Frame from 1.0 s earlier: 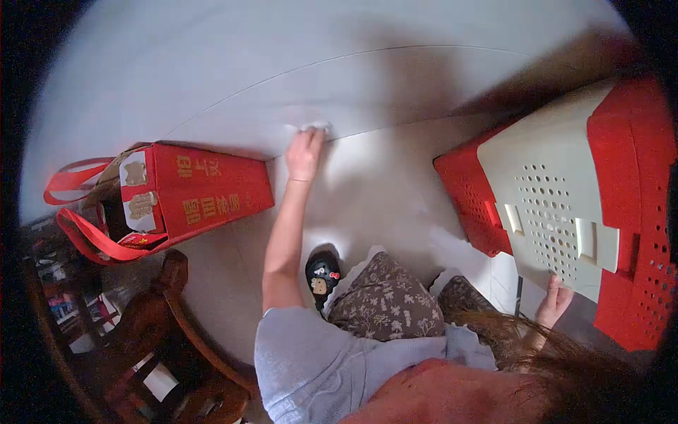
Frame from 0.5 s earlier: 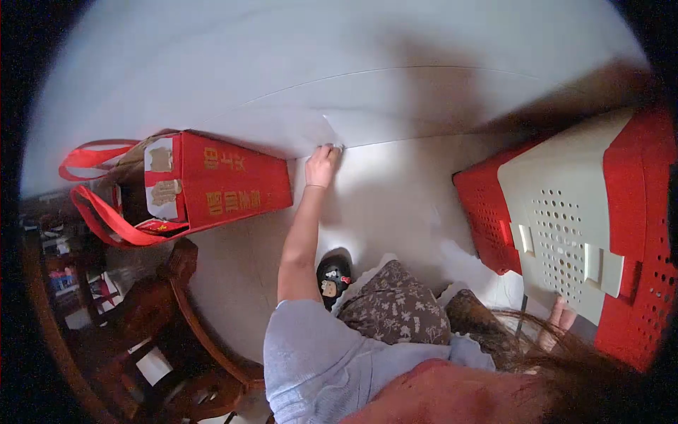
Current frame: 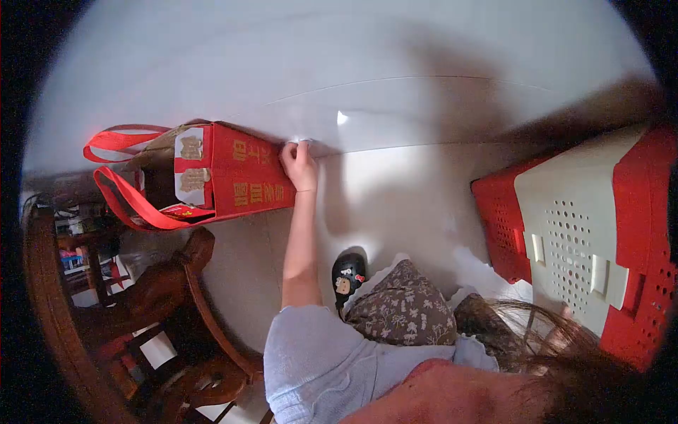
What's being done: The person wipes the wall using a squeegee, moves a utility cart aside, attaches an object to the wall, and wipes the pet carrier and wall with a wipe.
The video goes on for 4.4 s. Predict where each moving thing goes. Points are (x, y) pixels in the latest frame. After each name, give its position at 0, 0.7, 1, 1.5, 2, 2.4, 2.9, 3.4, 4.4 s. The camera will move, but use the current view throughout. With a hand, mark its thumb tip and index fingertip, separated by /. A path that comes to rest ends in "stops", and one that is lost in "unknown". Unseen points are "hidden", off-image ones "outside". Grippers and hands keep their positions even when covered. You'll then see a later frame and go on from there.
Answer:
crumpled white wipe: (300, 142) (290, 101) (399, 88) (397, 11) (465, 51) (430, 131) (559, 2) outside (252, 1)
left hand: (306, 145)/(298, 144) (301, 117)/(297, 105) (389, 112)/(402, 101) (401, 51)/(416, 33) (457, 77)/(466, 61) (430, 142)/(436, 135) (542, 39)/(556, 27) outside (259, 26)/(249, 14)
right hand: (567, 311)/(576, 302) (567, 310)/(573, 301) (565, 311)/(573, 301) (563, 312)/(572, 302) (560, 312)/(567, 301) (562, 311)/(568, 301) (561, 310)/(566, 302) (559, 309)/(563, 303) (546, 303)/(547, 299)

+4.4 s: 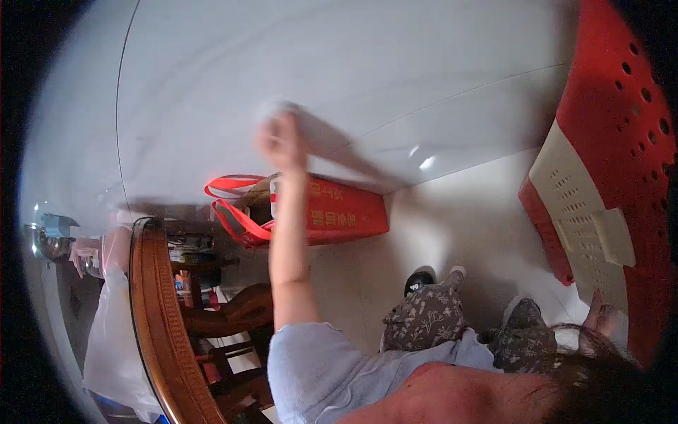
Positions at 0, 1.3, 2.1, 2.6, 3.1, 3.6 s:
crumpled white wipe: (275, 109) (192, 193) (134, 184) (133, 178) (185, 145) (127, 176)
left hand: (284, 121)/(278, 116) (190, 193)/(188, 192) (136, 185)/(131, 183) (131, 179)/(126, 179) (183, 148)/(175, 139) (128, 179)/(121, 181)
right hand: (595, 301)/(599, 298) (608, 293)/(611, 302) (610, 289)/(611, 302) (613, 287)/(616, 292) (614, 294)/(624, 281) (618, 286)/(629, 269)

